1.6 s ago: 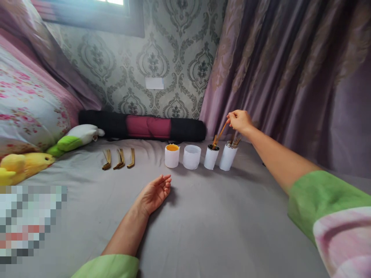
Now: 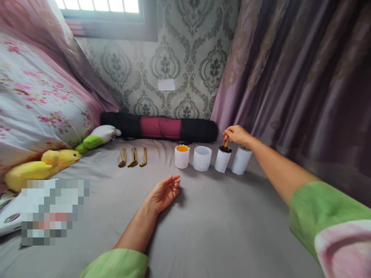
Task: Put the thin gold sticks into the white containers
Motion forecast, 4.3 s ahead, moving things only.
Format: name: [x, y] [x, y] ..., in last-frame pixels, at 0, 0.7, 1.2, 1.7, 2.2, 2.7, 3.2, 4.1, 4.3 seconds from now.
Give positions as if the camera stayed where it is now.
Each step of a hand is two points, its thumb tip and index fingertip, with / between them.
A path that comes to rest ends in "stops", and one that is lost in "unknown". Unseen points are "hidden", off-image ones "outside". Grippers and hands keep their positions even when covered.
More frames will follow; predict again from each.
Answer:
right hand: [225, 133]/[223, 137] [224, 137]/[222, 139] [225, 137]/[222, 139] [225, 137]/[225, 138] [226, 136]/[224, 137] [223, 129]/[222, 130] [211, 135]/[209, 139] [195, 174]/[195, 181] [196, 174]/[196, 183]

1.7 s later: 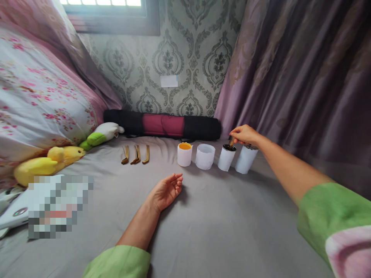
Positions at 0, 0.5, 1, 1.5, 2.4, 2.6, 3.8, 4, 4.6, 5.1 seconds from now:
right hand: [230, 135]/[230, 136] [231, 134]/[229, 135] [228, 126]/[227, 127] [216, 132]/[214, 136] [199, 173]/[199, 180] stops

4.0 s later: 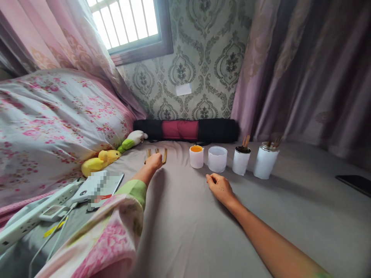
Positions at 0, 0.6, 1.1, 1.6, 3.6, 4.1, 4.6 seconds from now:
left hand: [161, 163]/[162, 161] [164, 161]/[164, 161] [165, 161]/[166, 161] [166, 161]/[167, 161] [166, 161]/[166, 161] [165, 161]/[166, 161] [173, 155]/[172, 156]

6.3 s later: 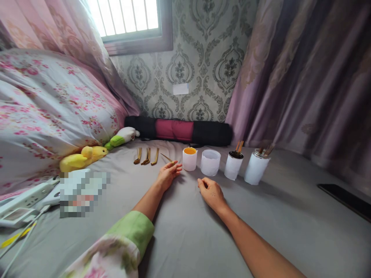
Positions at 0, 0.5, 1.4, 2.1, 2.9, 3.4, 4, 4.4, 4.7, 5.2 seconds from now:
thin gold stick: [169, 160] [169, 155] [182, 154] [194, 158] [204, 163] [205, 171] [211, 172] stops
left hand: [178, 166]/[178, 162] [181, 167]/[181, 163] [189, 175]/[192, 171] [191, 181]/[197, 178] [189, 184]/[194, 181] [188, 186]/[194, 182] [189, 186]/[194, 183] [189, 184]/[193, 183] [188, 182]/[193, 182] [190, 180]/[193, 182]
right hand: [200, 180]/[200, 188] [199, 180]/[199, 188] [202, 178]/[199, 183] [205, 176]/[201, 177] [203, 179]/[200, 174] [199, 180]/[199, 174] [199, 177]/[198, 178] [200, 178]/[198, 177] [202, 177]/[201, 176] [203, 177]/[202, 176]

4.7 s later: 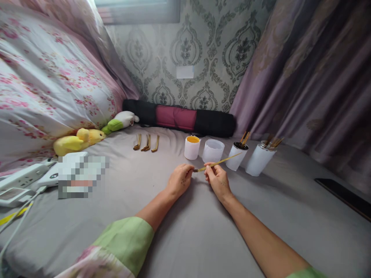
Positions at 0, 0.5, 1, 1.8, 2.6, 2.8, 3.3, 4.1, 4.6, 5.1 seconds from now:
thin gold stick: [217, 163] [216, 164] [216, 164] [216, 163] [213, 167] [212, 167] [212, 168] [211, 169] [211, 168] [227, 161]
right hand: [207, 165]/[205, 165] [208, 166]/[206, 165] [207, 166]/[205, 166] [206, 167]/[204, 168] [220, 161]/[215, 164] [226, 160]/[219, 162] [234, 159]/[227, 160] [234, 159]/[232, 162] [235, 157]/[233, 161] [256, 147]/[254, 152]

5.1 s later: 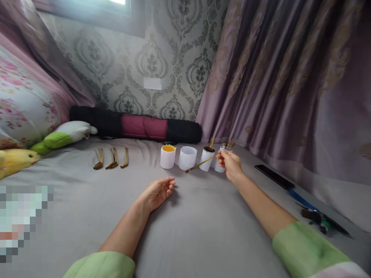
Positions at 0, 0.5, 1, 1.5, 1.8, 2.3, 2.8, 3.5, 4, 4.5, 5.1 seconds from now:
thin gold stick: [202, 163] [218, 151] [229, 136] [222, 136] [218, 137] [213, 140] [212, 142] stops
right hand: [221, 149]/[220, 153] [237, 136]/[236, 139] [246, 119]/[243, 125] [233, 119]/[231, 123] [225, 123]/[223, 126] [216, 130]/[215, 132] [213, 135]/[211, 137] [212, 137]/[211, 138] [212, 136]/[211, 135] [209, 137]/[206, 137] [209, 135]/[208, 136]

